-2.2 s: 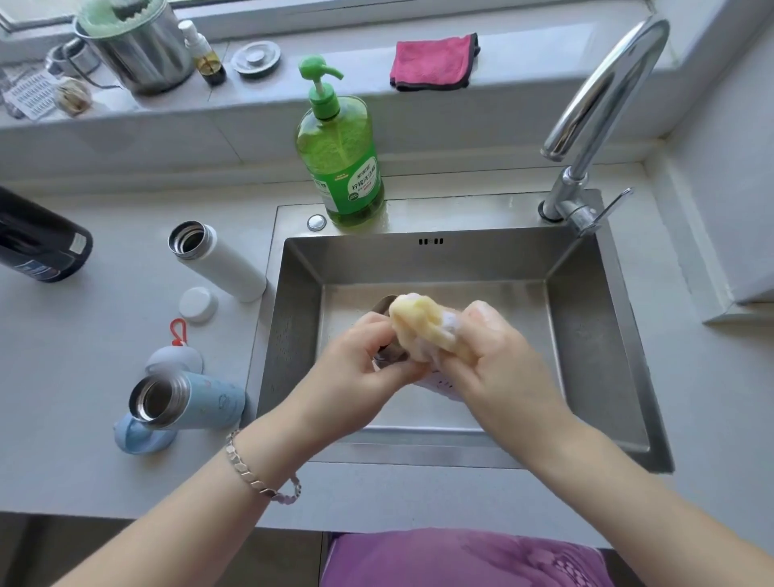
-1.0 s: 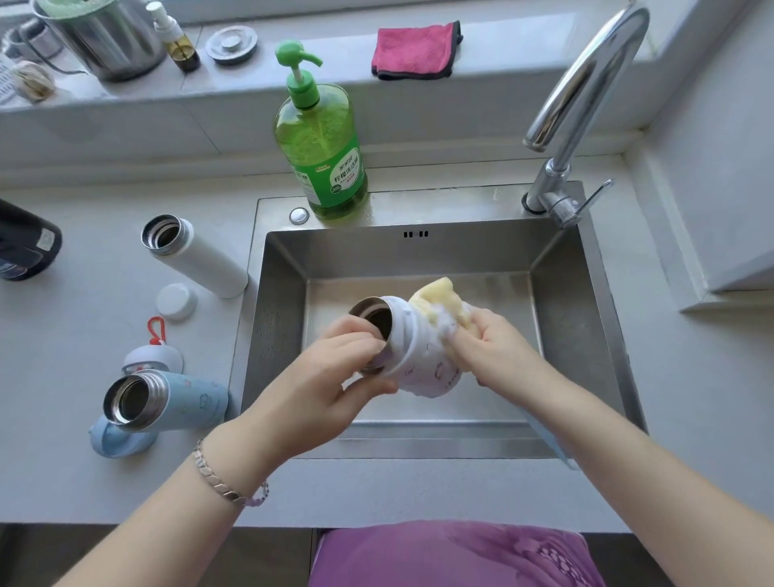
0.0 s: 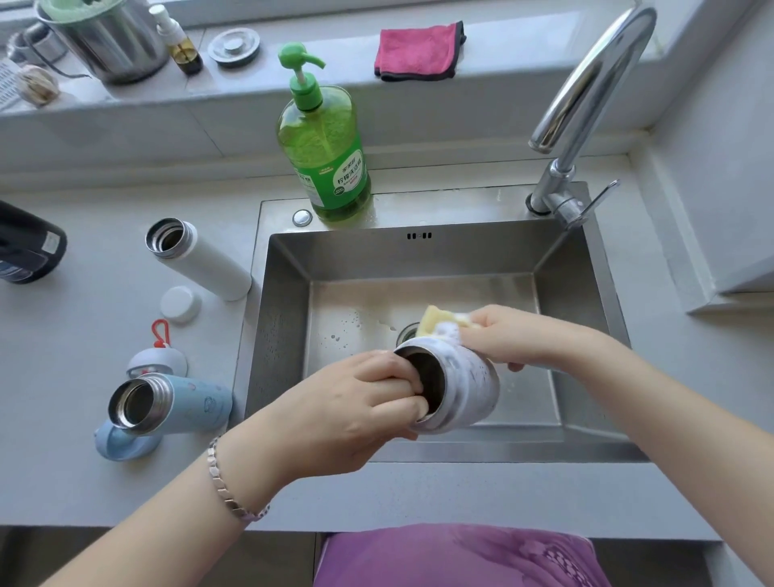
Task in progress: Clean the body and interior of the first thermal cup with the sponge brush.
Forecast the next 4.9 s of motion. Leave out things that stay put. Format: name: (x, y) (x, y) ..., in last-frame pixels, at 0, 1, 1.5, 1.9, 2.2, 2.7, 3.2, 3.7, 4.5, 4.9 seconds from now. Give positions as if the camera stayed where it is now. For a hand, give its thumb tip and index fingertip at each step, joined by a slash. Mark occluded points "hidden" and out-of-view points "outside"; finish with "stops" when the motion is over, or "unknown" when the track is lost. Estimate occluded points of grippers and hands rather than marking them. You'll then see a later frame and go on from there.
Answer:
white patterned thermal cup: (455, 382) (409, 335) (418, 326) (426, 344) (413, 323) (448, 315) (394, 321) (408, 403) (410, 350) (412, 409)
yellow sponge brush with blue handle: (445, 324) (477, 305) (490, 298) (488, 293) (491, 314) (500, 359) (507, 333) (487, 345) (452, 318) (465, 351)
left hand: (420, 399)/(417, 405) (359, 321)/(387, 319) (376, 312)/(397, 313) (376, 319)/(401, 330) (363, 306)/(390, 306) (436, 288)/(414, 287) (432, 327)/(403, 284) (443, 431)/(448, 375) (430, 372)/(397, 313) (449, 428)/(427, 367)
right hand: (431, 333)/(466, 350) (468, 310)/(466, 333) (481, 304)/(469, 317) (475, 287)/(459, 288) (473, 306)/(454, 318) (478, 321)/(451, 326) (491, 286)/(473, 318) (455, 373)/(461, 375) (421, 339)/(430, 348) (437, 372)/(455, 384)

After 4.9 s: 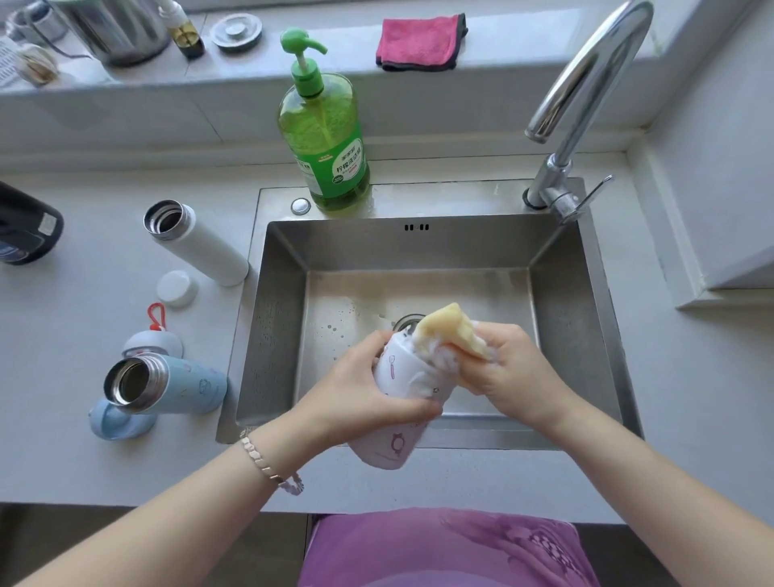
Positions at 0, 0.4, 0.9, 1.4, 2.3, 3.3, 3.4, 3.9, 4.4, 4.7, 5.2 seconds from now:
white patterned thermal cup: (404, 390) (414, 393) (412, 371) (416, 338) (386, 333) (369, 335) (375, 347) (393, 372) (386, 372) (401, 384) (391, 375)
yellow sponge brush with blue handle: (457, 334) (485, 328) (470, 315) (468, 306) (503, 340) (513, 323) (490, 339) (453, 358) (444, 358) (442, 354) (436, 354)
left hand: (440, 408)/(421, 350) (426, 428)/(438, 386) (435, 418)/(418, 322) (408, 377)/(393, 304) (399, 380)/(379, 296) (383, 383)/(372, 312) (388, 395)/(379, 319) (398, 419)/(392, 339) (393, 415)/(388, 340) (418, 427)/(406, 344) (396, 412)/(396, 342)
right hand: (429, 354)/(447, 365) (440, 364)/(470, 365) (446, 337)/(453, 351) (440, 322)/(453, 353) (473, 316)/(481, 309) (531, 347)/(492, 298) (517, 341)/(469, 308) (476, 333)/(424, 306) (477, 366)/(460, 352) (436, 297)/(445, 357) (445, 311)/(430, 352)

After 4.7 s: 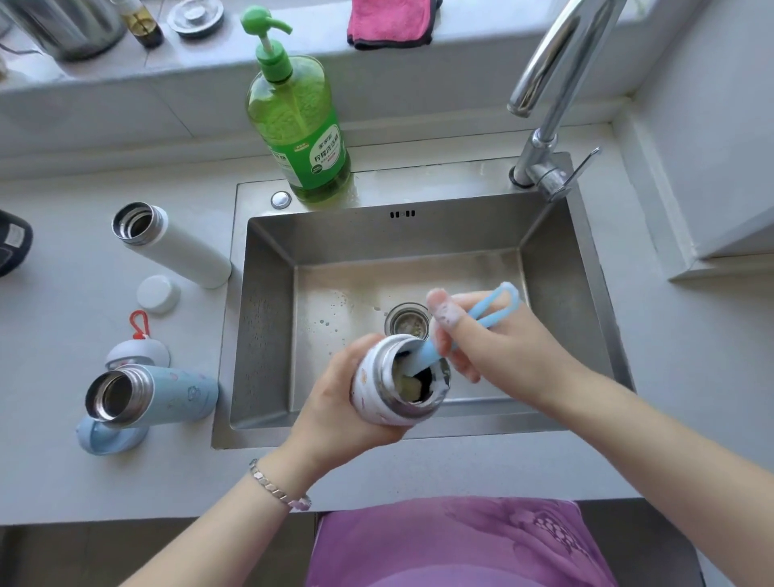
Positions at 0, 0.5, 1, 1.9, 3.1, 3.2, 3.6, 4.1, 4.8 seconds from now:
white patterned thermal cup: (394, 380) (384, 370) (378, 371) (389, 375) (365, 366) (362, 363) (376, 371) stops
yellow sponge brush with blue handle: (433, 349) (427, 349) (426, 359) (431, 352) (422, 349) (426, 341) (418, 354) (443, 349) (431, 352)
left hand: (415, 422)/(397, 339) (391, 408)/(387, 336) (382, 415)/(377, 335) (392, 414)/(390, 346) (395, 410)/(373, 328) (393, 409)/(370, 327) (403, 415)/(387, 329) (384, 418)/(374, 333) (389, 418)/(374, 330)
right hand: (423, 290)/(437, 351) (434, 304)/(421, 347) (439, 326)/(428, 353) (444, 315)/(430, 344) (467, 287)/(450, 330) (470, 286)/(454, 329) (456, 295)/(439, 338) (486, 305)/(474, 340) (461, 304)/(444, 339)

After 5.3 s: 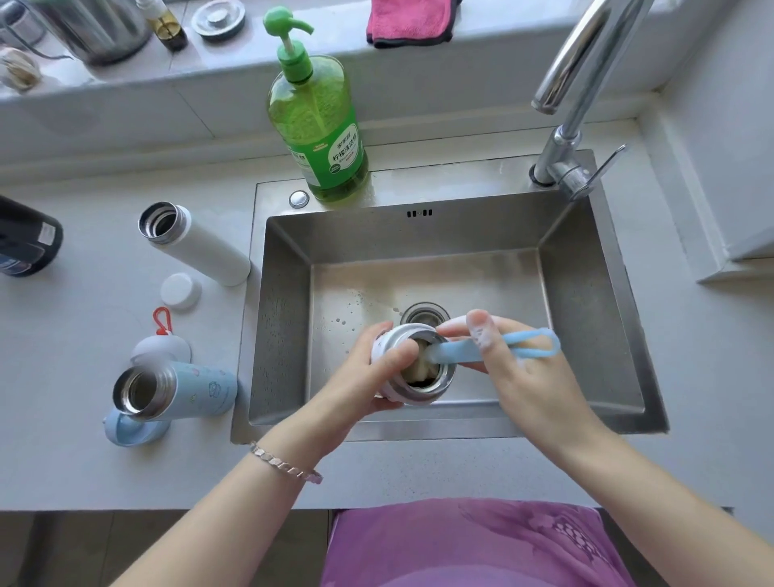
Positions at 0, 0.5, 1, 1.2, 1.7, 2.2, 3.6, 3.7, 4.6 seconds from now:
white patterned thermal cup: (409, 364) (386, 355) (377, 338) (363, 333) (389, 357) (390, 356) (369, 344) (367, 350) (356, 325)
yellow sponge brush with blue handle: (450, 352) (438, 353) (418, 337) (418, 327) (439, 334) (431, 335) (410, 365) (417, 355) (449, 309)
left hand: (417, 355)/(408, 322) (405, 346)/(384, 327) (388, 327)/(378, 307) (375, 319)/(368, 302) (395, 341)/(389, 324) (399, 346)/(390, 328) (384, 342)/(363, 314) (384, 346)/(361, 320) (362, 317)/(347, 317)
right hand: (467, 308)/(432, 337) (476, 334)/(444, 323) (429, 336)/(419, 315) (446, 333)/(436, 320) (457, 311)/(446, 282) (445, 324)/(442, 305) (419, 349)/(411, 327) (437, 343)/(432, 328) (473, 323)/(478, 320)

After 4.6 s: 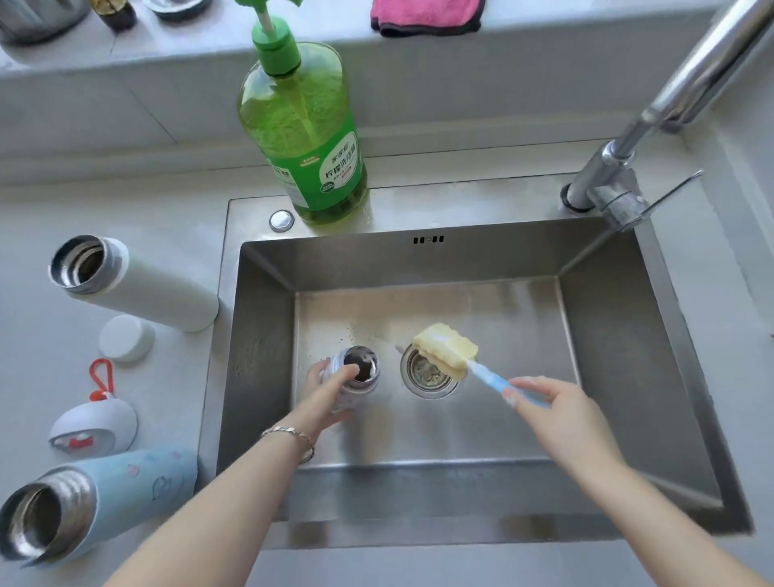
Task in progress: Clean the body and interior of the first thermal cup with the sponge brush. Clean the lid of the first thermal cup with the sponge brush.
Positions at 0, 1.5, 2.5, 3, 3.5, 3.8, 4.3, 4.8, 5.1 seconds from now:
white patterned thermal cup: (352, 376) (334, 367) stops
yellow sponge brush with blue handle: (469, 366) (298, 379) (479, 455) (462, 393) (474, 400) (462, 401) (473, 395) (481, 363) (489, 357)
white lid with red loop: (94, 427) (96, 424) (382, 432) (420, 415) (396, 381) (400, 388) (410, 399) (414, 417) (440, 462)
left hand: (360, 368)/(340, 363) (95, 435)/(107, 391) (398, 411)/(404, 375) (383, 359)/(420, 357) (354, 334)/(398, 338) (360, 340)/(407, 336) (398, 356)/(408, 345) (411, 399)/(421, 354) (451, 469)/(457, 375)
right hand: (503, 388)/(506, 380) (360, 442)/(350, 447) (527, 511)/(490, 497) (551, 469)/(488, 423) (520, 445)/(473, 424) (519, 462)/(476, 434) (507, 460)/(467, 419) (524, 427)/(489, 389) (532, 411)/(504, 367)

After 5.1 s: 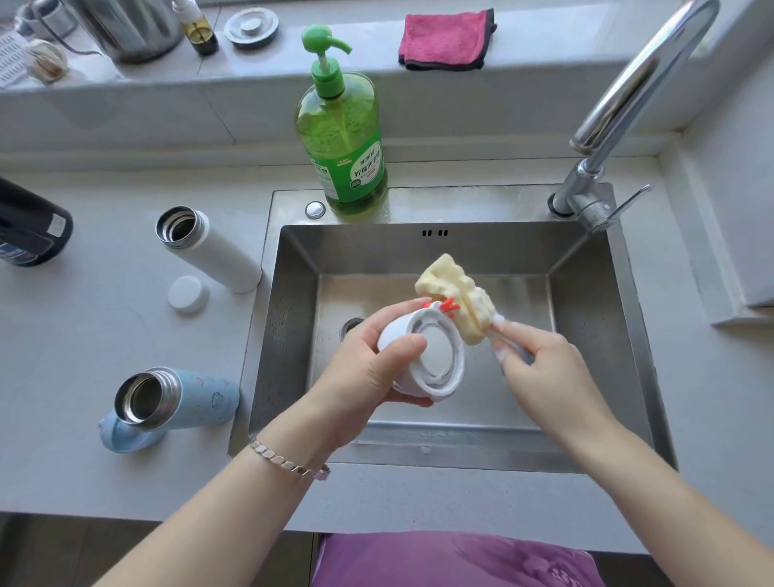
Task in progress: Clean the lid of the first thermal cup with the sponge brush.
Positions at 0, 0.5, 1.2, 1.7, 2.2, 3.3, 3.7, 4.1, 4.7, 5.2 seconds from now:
yellow sponge brush with blue handle: (467, 305) (540, 275) (433, 324) (446, 321) (443, 318) (452, 309) (479, 308) (465, 345) (459, 325) (456, 323)
white lid with red loop: (423, 353) (385, 330) (380, 332) (395, 332) (397, 334) (403, 331) (406, 323) (398, 343) (407, 350) (412, 358)
left hand: (428, 344)/(440, 306) (429, 358)/(383, 300) (440, 372)/(395, 301) (432, 375)/(403, 300) (429, 372)/(402, 290) (436, 375)/(414, 299) (440, 377)/(411, 280) (444, 357)/(399, 299) (433, 396)/(405, 304) (430, 404)/(415, 309)
right hand: (493, 342)/(478, 314) (558, 325)/(550, 291) (474, 377)/(444, 337) (472, 367)/(448, 350) (476, 369)/(454, 338) (478, 366)/(455, 334) (501, 354)/(496, 317) (501, 387)/(475, 352) (490, 377)/(459, 345) (490, 374)/(462, 336)

